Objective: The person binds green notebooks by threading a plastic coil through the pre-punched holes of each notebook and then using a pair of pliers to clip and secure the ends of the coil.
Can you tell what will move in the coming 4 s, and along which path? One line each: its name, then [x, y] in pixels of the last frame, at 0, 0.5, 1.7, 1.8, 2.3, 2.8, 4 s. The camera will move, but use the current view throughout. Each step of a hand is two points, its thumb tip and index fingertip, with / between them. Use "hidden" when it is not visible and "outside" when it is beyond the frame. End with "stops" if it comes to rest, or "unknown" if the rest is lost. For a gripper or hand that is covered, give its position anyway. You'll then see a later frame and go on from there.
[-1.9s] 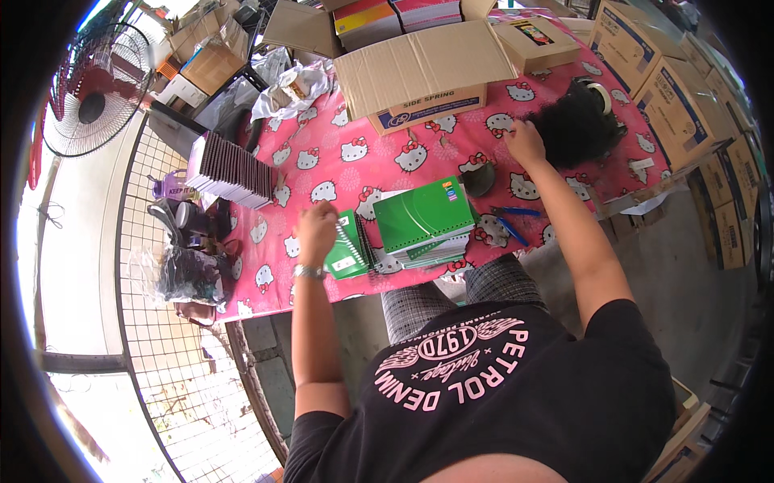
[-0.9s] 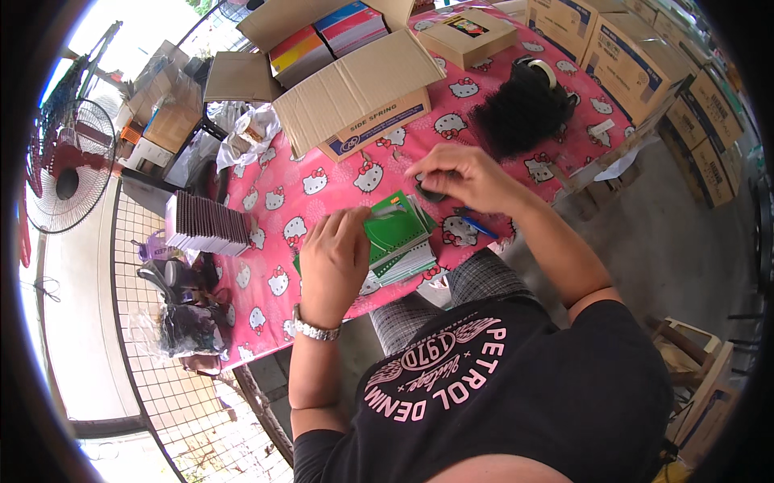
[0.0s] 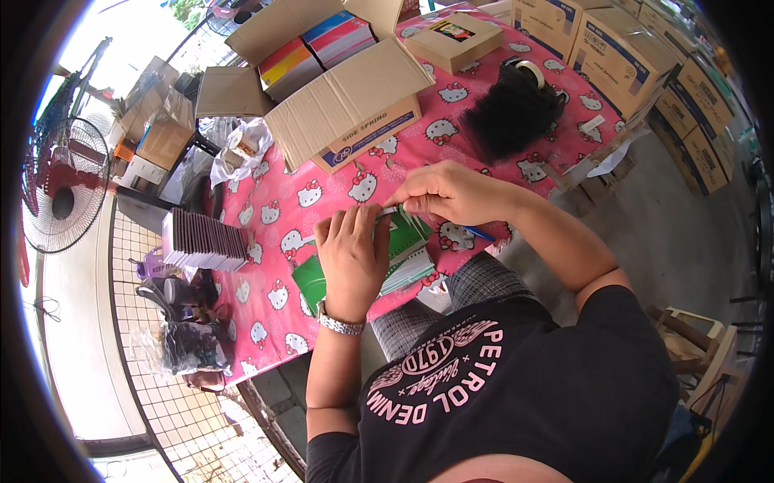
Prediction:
green notebook: [394, 237] [394, 242] [379, 241] [378, 240] [374, 241] [368, 229] [303, 292]
black plastic coil: hidden [411, 221] [395, 209] [377, 213] [363, 214] [353, 196] [337, 273]
dark green rubber pad: hidden hidden [368, 203] [358, 194] [350, 204] [430, 189] [430, 189]
left hand: [381, 222]/[377, 206] [389, 229]/[379, 213] [351, 232]/[338, 221] [350, 232]/[338, 220] [344, 227]/[332, 216] [329, 225]/[326, 219] [325, 275]/[313, 270]
right hand: [409, 215]/[394, 200] [397, 193]/[388, 186] [386, 207]/[363, 196] [380, 194]/[349, 193] [362, 204]/[347, 201] [408, 174]/[415, 155] [469, 143]/[465, 140]

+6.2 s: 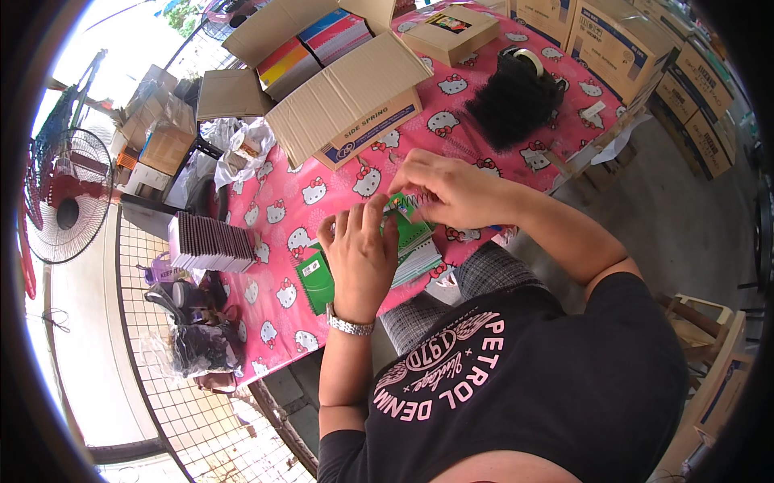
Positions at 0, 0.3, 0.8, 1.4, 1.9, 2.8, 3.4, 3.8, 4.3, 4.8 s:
green notebook: [399, 229] [394, 235] [392, 237] [379, 237] [383, 233] [385, 233] [380, 239] [381, 233] [385, 240] [382, 242]
black plastic coil: [423, 200] [430, 207] [478, 182] [450, 191] [442, 189] [408, 198] [447, 200] [453, 196] [407, 210] [387, 218]
dark green rubber pad: hidden hidden [397, 189] [380, 169] [442, 183] hidden hidden [397, 165] [370, 207] [345, 201]
left hand: [391, 219]/[382, 200] [391, 219]/[381, 207] [381, 230]/[358, 225] [352, 234]/[336, 231] [367, 225]/[339, 225] [369, 221]/[337, 234] [368, 233]/[335, 239] [374, 233]/[339, 234] [365, 230]/[337, 225] [356, 237]/[335, 228]
right hand: [408, 207]/[395, 193] [401, 162]/[394, 165] [401, 186]/[367, 189] [383, 172]/[358, 171] [407, 170]/[418, 177] [413, 197]/[414, 190] [397, 171]/[382, 175] [403, 183]/[389, 178] [389, 209]/[370, 203] [363, 207]/[339, 209]

